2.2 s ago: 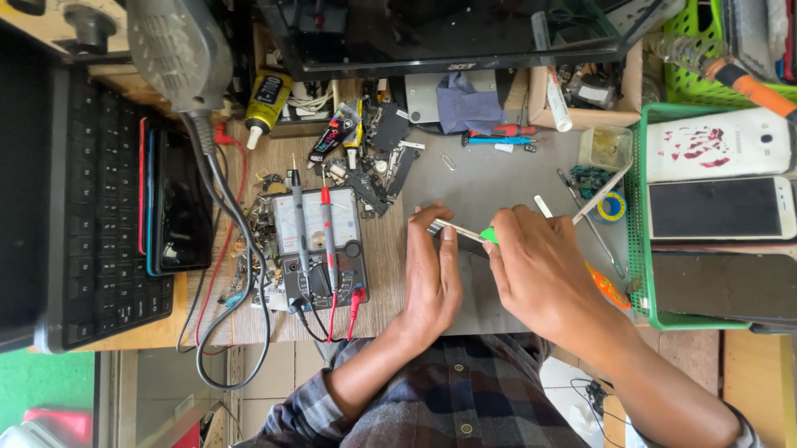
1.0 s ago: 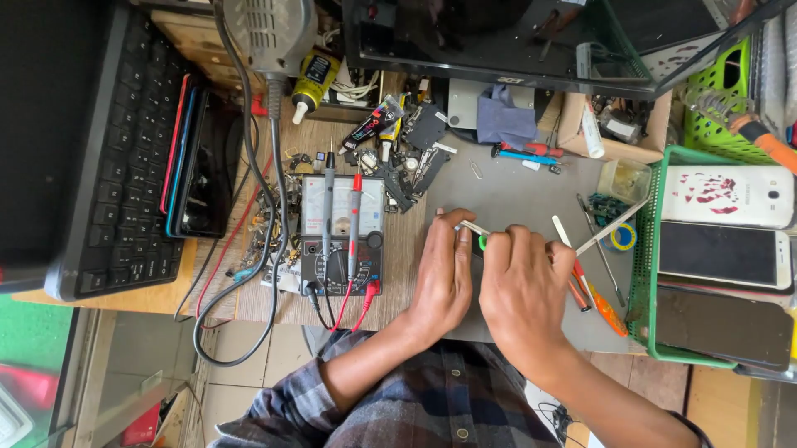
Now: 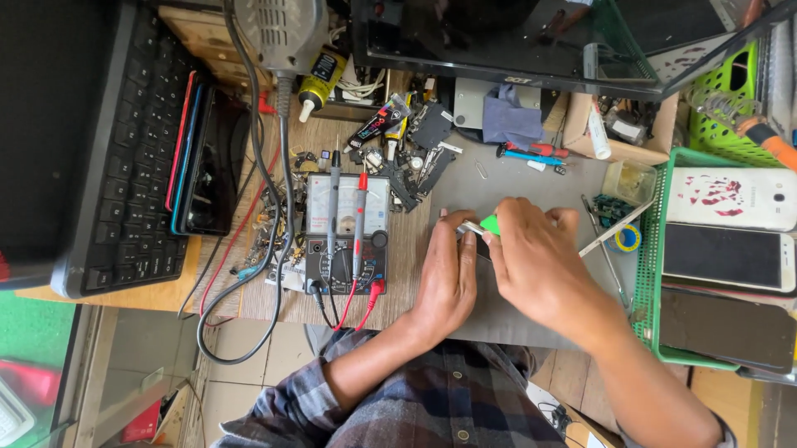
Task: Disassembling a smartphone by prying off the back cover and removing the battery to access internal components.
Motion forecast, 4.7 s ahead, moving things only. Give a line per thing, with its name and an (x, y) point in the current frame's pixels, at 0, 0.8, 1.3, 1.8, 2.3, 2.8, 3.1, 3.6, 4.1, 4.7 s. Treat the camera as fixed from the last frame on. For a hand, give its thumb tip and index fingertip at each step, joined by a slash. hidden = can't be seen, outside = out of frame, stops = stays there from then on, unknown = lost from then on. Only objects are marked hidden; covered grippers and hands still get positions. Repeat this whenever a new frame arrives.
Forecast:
white smartphone: (477, 240) (470, 238) (483, 243) (498, 256) (521, 264) (533, 277) (529, 280) (539, 282) (547, 290) (548, 284)
green-handled pry tool: (489, 225) (475, 223) (489, 209) (524, 242) (543, 257) (587, 298) (604, 296) (602, 311) (602, 309) (593, 296)
left hand: (469, 238)/(475, 214) (461, 244)/(471, 212) (513, 269)/(467, 201) (524, 260)/(481, 219) (554, 277)/(525, 238) (564, 281)/(533, 256) (555, 285)/(530, 260) (559, 286)/(546, 265) (564, 292)/(559, 271) (554, 289)/(559, 263)
right hand: (495, 237)/(503, 235) (485, 227)/(495, 233) (494, 226)/(498, 220) (523, 251)/(526, 254) (542, 267)/(541, 259) (570, 287)/(576, 279) (581, 293)/(582, 287) (586, 307)/(592, 292) (598, 319)/(599, 308) (596, 311)/(619, 318)

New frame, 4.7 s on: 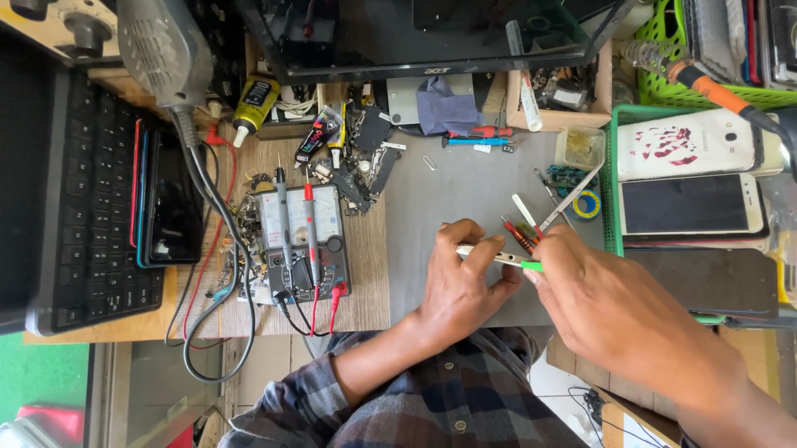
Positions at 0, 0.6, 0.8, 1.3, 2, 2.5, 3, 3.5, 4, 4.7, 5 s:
white smartphone: (496, 261) (499, 258) (499, 248) (501, 247) (502, 241) (500, 234) (487, 245) (486, 233) (469, 238) (475, 249) (474, 254)
white phone back cover: hidden (500, 249) (500, 242) (502, 241) (504, 236) (501, 227) (489, 236) (487, 221) hidden hidden hidden
green-handled pry tool: (530, 265) (536, 261) (534, 252) (540, 247) (538, 240) (524, 242) (518, 238) (498, 237) (533, 233) (529, 268) (550, 256)
left hand: (507, 265)/(497, 239) (505, 259)/(502, 238) (504, 252)/(501, 227) (504, 251)/(504, 227) (505, 249)/(506, 220) (502, 245)/(501, 211) (508, 256)/(466, 211) (513, 251)/(473, 209) (468, 255)/(474, 214) (470, 251)/(477, 230) (465, 257)/(483, 236)
right hand: (534, 280)/(559, 283) (543, 278)/(569, 280) (540, 266)/(564, 261) (540, 265)/(564, 250) (539, 261)/(568, 255) (547, 247)/(549, 250) (524, 255)/(546, 250) (529, 244)/(520, 245) (516, 247)/(530, 244) (516, 260)/(522, 272) (535, 263)/(541, 258)

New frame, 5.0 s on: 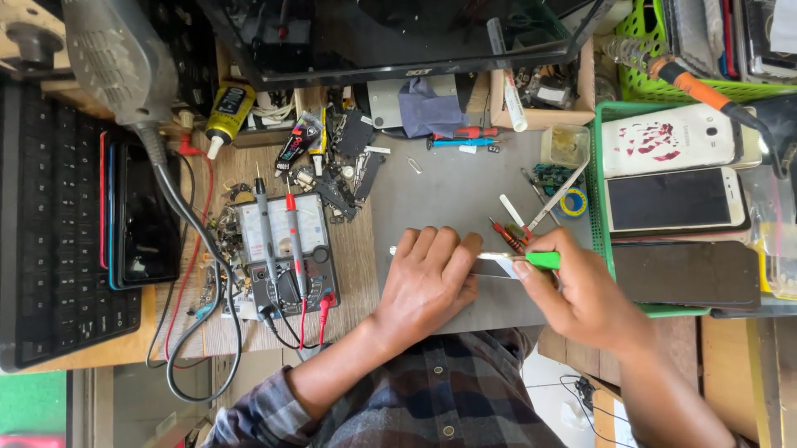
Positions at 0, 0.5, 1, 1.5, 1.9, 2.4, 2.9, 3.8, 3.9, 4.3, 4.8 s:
white smartphone: (463, 261) (458, 258) (475, 275) (475, 269) (467, 264) (467, 251) (455, 239) (444, 233) (436, 230) (412, 231) (416, 239)
white phone back cover: hidden hidden hidden hidden (472, 251) (478, 228) (473, 237) (461, 229) stops
green-handled pry tool: (539, 259) (527, 265) (536, 273) (515, 271) (577, 236) (541, 254) (548, 257) stops
left hand: (455, 263)/(472, 243) (448, 258)/(473, 235) (471, 258)/(497, 258) (476, 250)/(481, 264) (450, 269)/(471, 236) (468, 272)/(463, 225) (483, 253)/(449, 220) (465, 230)/(444, 214) (452, 218)/(448, 214) (408, 208)/(438, 211) (438, 230)/(441, 226)
right hand: (525, 267)/(531, 263) (521, 265)/(525, 264) (540, 296)/(544, 274) (543, 272)/(537, 274) (560, 249)/(575, 253) (540, 268)/(535, 232) (483, 295)/(479, 243) (480, 287)/(479, 228) (481, 285)/(481, 225) (486, 282)/(484, 224) (486, 277)/(489, 225)

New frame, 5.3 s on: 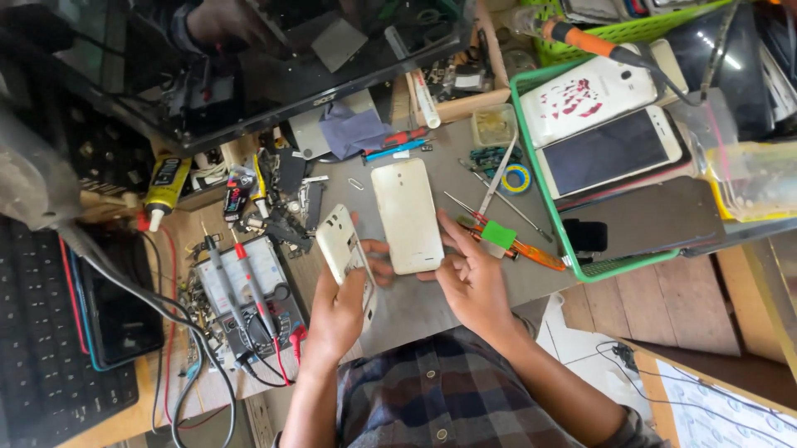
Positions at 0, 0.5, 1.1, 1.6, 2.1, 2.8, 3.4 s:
white smartphone: (347, 264) (359, 271) (409, 303) (369, 291) (372, 270) (374, 272) (345, 271)
green-handled pry tool: (497, 238) (497, 238) (497, 238) (476, 244) (491, 237) (479, 238) (479, 238)
left hand: (361, 273)/(383, 239) (382, 258)/(384, 270) (406, 314)/(414, 271) (380, 291)/(380, 261) (388, 282)/(380, 252) (395, 296)/(380, 254) (355, 290)/(361, 265)
right hand: (445, 265)/(442, 213) (442, 260)/(436, 211) (416, 262)/(440, 211) (432, 254)/(431, 244) (489, 246)/(492, 223) (428, 291)/(420, 281) (407, 305)/(397, 279)

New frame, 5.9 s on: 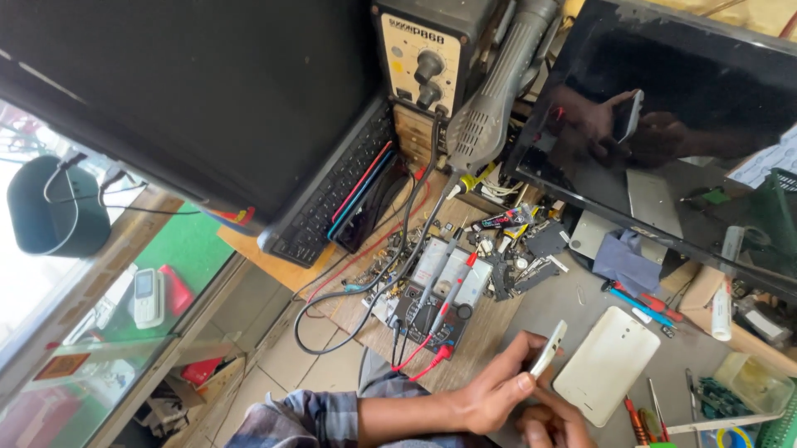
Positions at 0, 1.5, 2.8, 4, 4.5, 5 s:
white smartphone: (545, 352) (558, 370) (566, 372) (559, 363) stops
left hand: (529, 377)/(557, 351) (559, 363)/(596, 360) (572, 434)/(586, 345) (585, 425)/(577, 346) stops
right hand: (531, 415)/(531, 387) (513, 425)/(555, 383) (519, 434)/(560, 385) (518, 423)/(554, 379) stops

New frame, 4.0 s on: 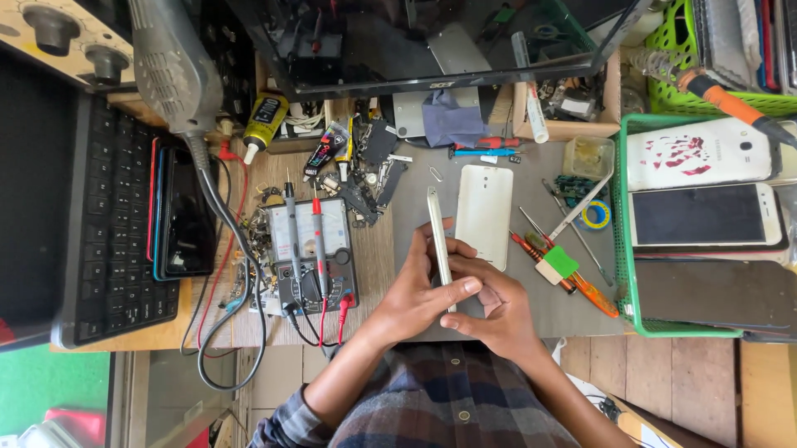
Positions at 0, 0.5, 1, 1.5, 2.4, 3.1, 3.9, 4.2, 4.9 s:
left hand: (476, 287)/(448, 223) (475, 288)/(450, 224) (474, 286)/(448, 222) (466, 280)/(457, 224) (388, 227)/(475, 227) (444, 266)/(464, 221) (464, 308)/(426, 189) (460, 312)/(437, 198) (458, 299)/(432, 199)
right hand: (436, 321)/(445, 264) (438, 320)/(448, 266) (437, 320)/(447, 265) (434, 320)/(443, 261) (424, 320)/(448, 271) (433, 326)/(450, 270) (457, 328)/(462, 283) (451, 333)/(458, 291) (441, 328)/(446, 279)

